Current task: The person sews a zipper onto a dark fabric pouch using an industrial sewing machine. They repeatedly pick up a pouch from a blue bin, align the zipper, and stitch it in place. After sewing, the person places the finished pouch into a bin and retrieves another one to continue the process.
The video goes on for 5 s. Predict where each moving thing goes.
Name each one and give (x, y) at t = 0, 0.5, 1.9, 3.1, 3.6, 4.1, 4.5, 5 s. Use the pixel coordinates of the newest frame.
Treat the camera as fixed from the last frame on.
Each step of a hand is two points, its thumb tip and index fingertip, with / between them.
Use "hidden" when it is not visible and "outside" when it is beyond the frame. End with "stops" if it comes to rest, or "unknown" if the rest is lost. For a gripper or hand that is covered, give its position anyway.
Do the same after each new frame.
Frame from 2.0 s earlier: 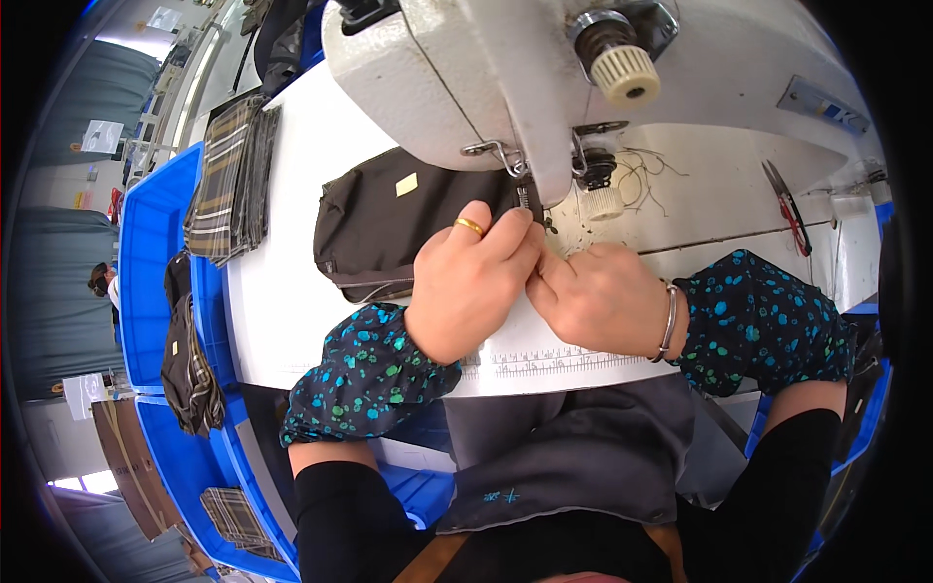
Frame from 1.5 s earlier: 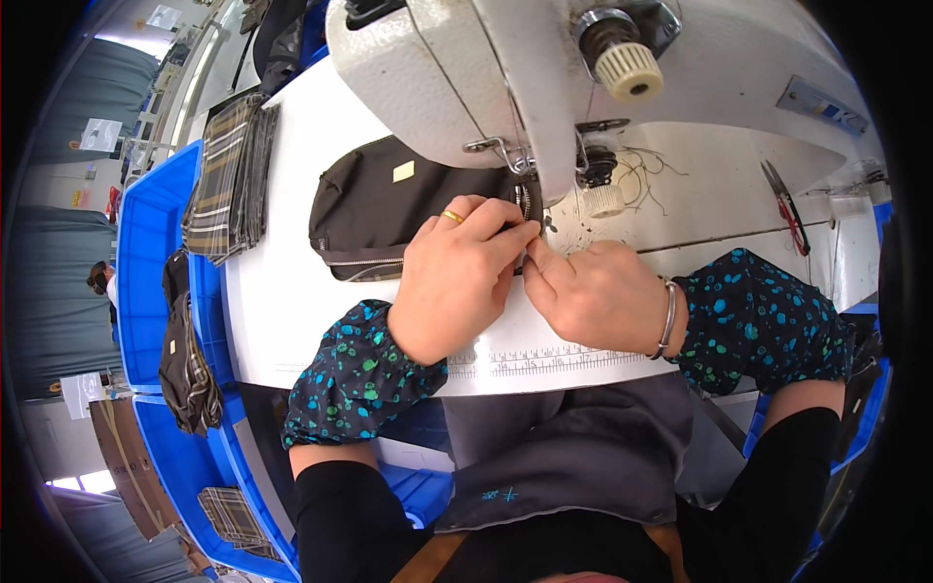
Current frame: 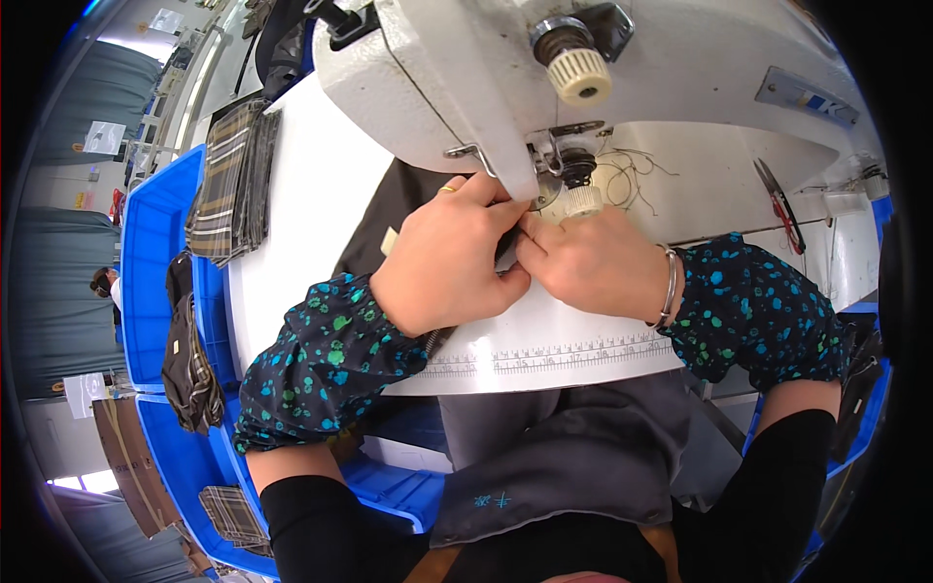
dark zippered pouch with plaid lining: (401, 240) (446, 296) (458, 309) (455, 283) (455, 282) (453, 245) (457, 244) (442, 218)
left hand: (510, 265)/(522, 209) (477, 227)/(468, 229) (490, 227)/(513, 209) (492, 300)/(521, 281) (505, 303)/(522, 279) (504, 223)/(516, 199) (499, 232)/(494, 210) (361, 148)/(342, 154)
right hand: (545, 265)/(541, 249) (548, 259)/(554, 252) (558, 283)/(543, 254) (561, 356)/(554, 325) (562, 364)/(548, 333) (559, 277)/(548, 253) (549, 249)/(535, 218) (554, 355)/(558, 346)

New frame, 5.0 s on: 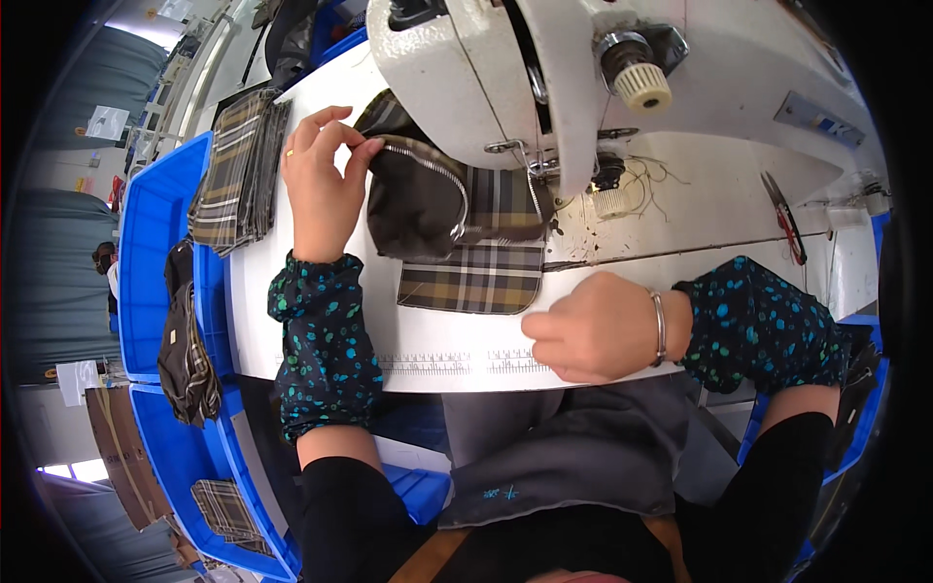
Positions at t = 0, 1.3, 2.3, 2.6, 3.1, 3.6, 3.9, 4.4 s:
dark zippered pouch with plaid lining: (455, 216) (469, 207) (474, 224) (465, 190) (450, 169) (448, 167) (443, 174) (424, 212)
left hand: (376, 141)/(357, 147) (514, 260)/(538, 235) (529, 308)/(541, 293) (530, 261)/(540, 247) (503, 240)/(527, 207) (509, 242)/(531, 212) (506, 236)/(528, 206) (527, 237)/(529, 202)
right hand: (562, 354)/(566, 346) (574, 269)/(563, 251) (576, 338)/(574, 321) (566, 286)/(568, 273) (565, 261)/(546, 224) (563, 258)/(556, 239) (563, 249)/(558, 233) (566, 239)/(568, 235)

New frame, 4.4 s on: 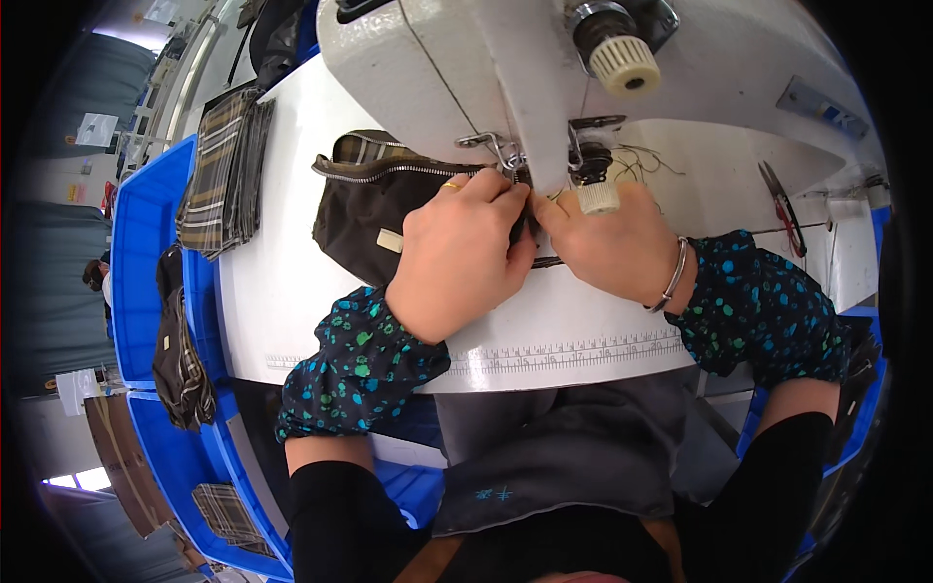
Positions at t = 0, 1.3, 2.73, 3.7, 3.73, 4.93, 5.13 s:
left hand: (516, 232)/(517, 195) (489, 267)/(524, 221) (498, 229)/(509, 194) (512, 236)/(527, 215) (512, 231)/(527, 210) (493, 243)/(516, 208) (498, 238)/(521, 204)
right hand: (557, 233)/(558, 228) (548, 278)/(552, 262) (557, 261)/(545, 233) (553, 285)/(547, 253) (552, 279)/(546, 248) (550, 273)/(541, 238) (543, 275)/(531, 239)

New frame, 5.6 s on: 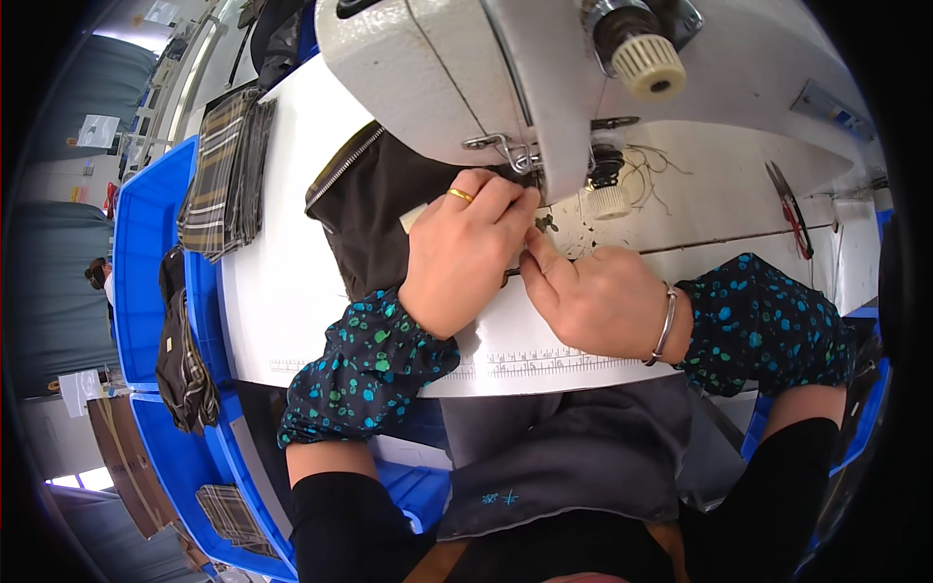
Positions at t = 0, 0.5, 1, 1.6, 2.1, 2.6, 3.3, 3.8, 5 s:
dark zippered pouch with plaid lining: (405, 204) (403, 199) (402, 197) (450, 292) (450, 289) (467, 301) (468, 273) (464, 247) (462, 204)
left hand: (509, 235)/(526, 197) (503, 230)/(531, 188) (501, 225)/(528, 185) (501, 239)/(512, 208) (502, 251)/(514, 194) (532, 265)/(530, 217) (529, 313)/(543, 278) (530, 279)/(544, 248) (500, 289)/(513, 268)
right hand: (553, 293)/(542, 257) (557, 293)/(540, 257) (556, 294)/(542, 258) (542, 294)/(525, 266) (538, 319)/(535, 295) (562, 331)/(559, 299) (567, 374)/(566, 332) (565, 339)/(565, 302) (554, 282)/(559, 276)

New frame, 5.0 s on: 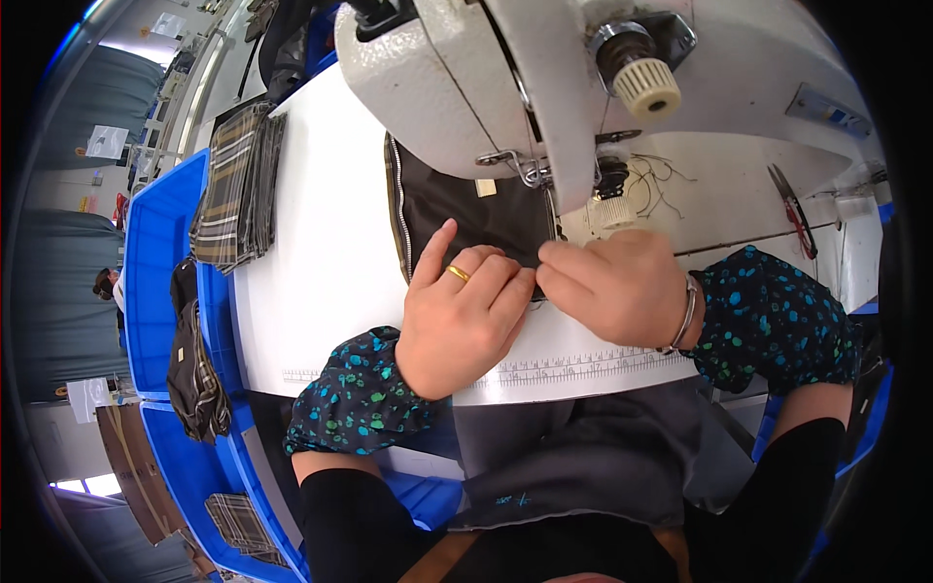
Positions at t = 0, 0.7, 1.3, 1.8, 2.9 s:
dark zippered pouch with plaid lining: (474, 216) (470, 196) (453, 190) (435, 180) (617, 363)
left hand: (512, 299)/(525, 278) (505, 272)/(527, 250) (511, 261)/(531, 235) (497, 217)/(527, 199) (582, 432)/(603, 428)
right hand: (565, 291)/(570, 285) (565, 268)/(566, 257) (586, 243)/(578, 231) (581, 242)/(584, 239) (662, 409)/(644, 391)

